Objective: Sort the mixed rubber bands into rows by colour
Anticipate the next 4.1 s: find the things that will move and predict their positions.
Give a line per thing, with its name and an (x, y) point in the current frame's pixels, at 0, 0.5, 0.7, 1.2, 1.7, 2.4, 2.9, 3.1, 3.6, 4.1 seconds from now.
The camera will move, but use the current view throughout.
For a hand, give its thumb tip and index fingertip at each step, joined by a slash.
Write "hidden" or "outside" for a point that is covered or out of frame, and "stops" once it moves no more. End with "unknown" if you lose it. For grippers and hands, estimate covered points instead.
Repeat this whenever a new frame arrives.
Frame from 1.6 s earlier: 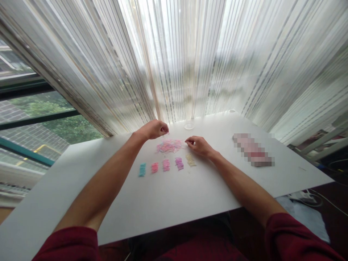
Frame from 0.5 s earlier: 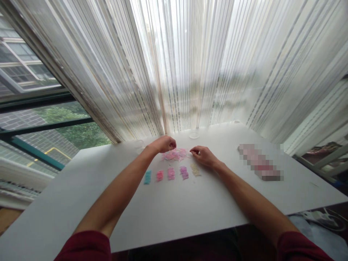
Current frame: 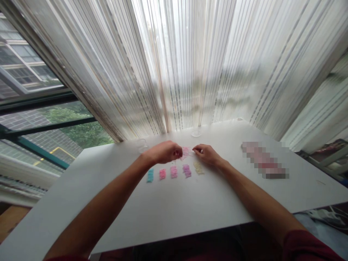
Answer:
small bunch of mixed rubber bands: (181, 158) (183, 192) (181, 197) stops
pink rubber band: hidden hidden hidden hidden (180, 180) (175, 179) (160, 177) (161, 178) (161, 178) (162, 181)
left hand: (177, 157)/(181, 160) (182, 194)/(185, 193) (182, 193)/(185, 189) (176, 193)/(180, 194) (178, 182)/(179, 180) (173, 181)/(175, 181) (159, 176)/(160, 175) (160, 177)/(160, 176) (161, 177)/(160, 177) (161, 182)/(160, 181)
right hand: (195, 151)/(192, 152) (195, 151)/(192, 152) (196, 150)/(193, 151) (190, 191)/(184, 189) (181, 180)/(182, 183) stops

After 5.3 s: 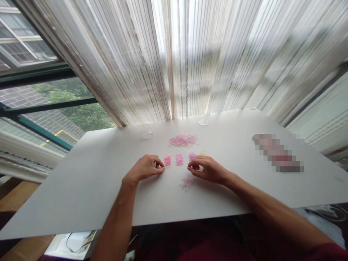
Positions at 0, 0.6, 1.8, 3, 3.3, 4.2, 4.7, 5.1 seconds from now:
teal rubber band: hidden hidden hidden (189, 175) (190, 175) (187, 171) (153, 169) (154, 169)
left hand: (162, 169)/(164, 170) (173, 164)/(175, 166) (181, 179)/(184, 176) (187, 176)/(187, 175) (187, 176)/(187, 174) (183, 171)/(184, 171) (151, 169)/(150, 169) (153, 170)/(151, 171)
right hand: (190, 168)/(190, 171) (189, 168)/(189, 170) (197, 179)/(194, 179) (194, 174)/(193, 176) stops

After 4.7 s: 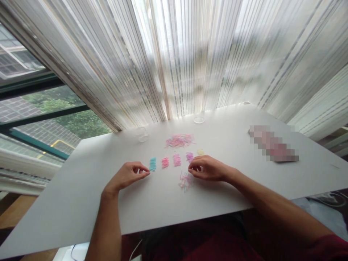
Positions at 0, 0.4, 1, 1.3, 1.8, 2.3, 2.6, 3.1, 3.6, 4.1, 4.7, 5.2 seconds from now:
pink rubber band: hidden hidden hidden hidden hidden hidden hidden (183, 172) (183, 171) (183, 172) (164, 165) (166, 165)
left hand: (149, 172)/(148, 173) (151, 173)/(149, 174) (151, 172)/(149, 172) (150, 171)/(149, 172) (177, 175)/(178, 176) (179, 179)/(180, 179) (180, 176)/(180, 178) (179, 174)/(180, 175) (178, 175)/(180, 174) (178, 174)/(178, 174) (163, 166)/(164, 166) (164, 166)/(164, 165)
right hand: (191, 170)/(192, 175) (191, 170)/(192, 175) (194, 176)/(190, 177) (194, 176)/(192, 178) (190, 176)/(190, 178) (188, 172)/(183, 172) (187, 172)/(185, 174) (186, 171)/(185, 173) (188, 172)/(188, 174) stops

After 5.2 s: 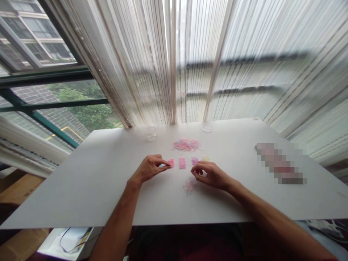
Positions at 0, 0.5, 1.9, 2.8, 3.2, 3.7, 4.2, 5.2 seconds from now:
pink rubber band: (172, 167) (156, 162) (191, 165) (191, 165) stops
left hand: (170, 167)/(170, 167) (155, 163)/(155, 162) (188, 165)/(189, 166) (188, 167)/(189, 167) (189, 167)/(189, 167) (187, 168)/(188, 168) stops
right hand: (194, 173)/(193, 176) (196, 173)/(193, 176) (198, 166)/(197, 167) (196, 168)/(195, 169) stops

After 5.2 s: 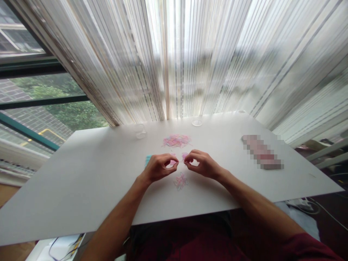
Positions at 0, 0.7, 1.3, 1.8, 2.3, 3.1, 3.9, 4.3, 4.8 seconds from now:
pink rubber band: (180, 162) (171, 159) (169, 159) (156, 157) (158, 158) (163, 161) (160, 160) stops
left hand: (176, 163)/(178, 164) (169, 159)/(170, 160) (167, 161)/(169, 161) (155, 158)/(154, 159) (156, 159)/(155, 160) (163, 162)/(163, 162) (157, 162)/(157, 162) stops
right hand: (187, 163)/(186, 164) (191, 155)/(190, 157) stops

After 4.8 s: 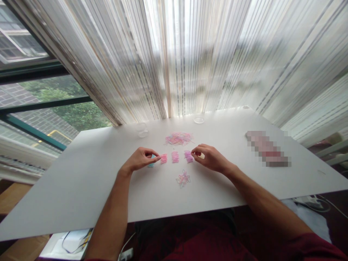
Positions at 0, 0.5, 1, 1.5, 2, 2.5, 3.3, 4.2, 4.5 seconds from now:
purple rubber band: hidden (182, 162) (182, 162) (189, 159) (191, 162) (190, 163) hidden hidden hidden
left hand: (161, 158)/(159, 160) (178, 161)/(177, 162) (177, 162)/(178, 162) (179, 163)/(180, 162) (179, 167)/(179, 168) (180, 170)/(180, 171) (181, 178)/(183, 177) (181, 176)/(184, 177) (183, 171)/(184, 167)
right hand: (193, 155)/(192, 157) (184, 164)/(184, 165) (185, 163)/(185, 165) (192, 159)/(191, 160) (194, 161)/(193, 163) (196, 163)/(194, 165) (191, 173)/(187, 173) (196, 169)/(194, 171) (191, 168)/(189, 169)

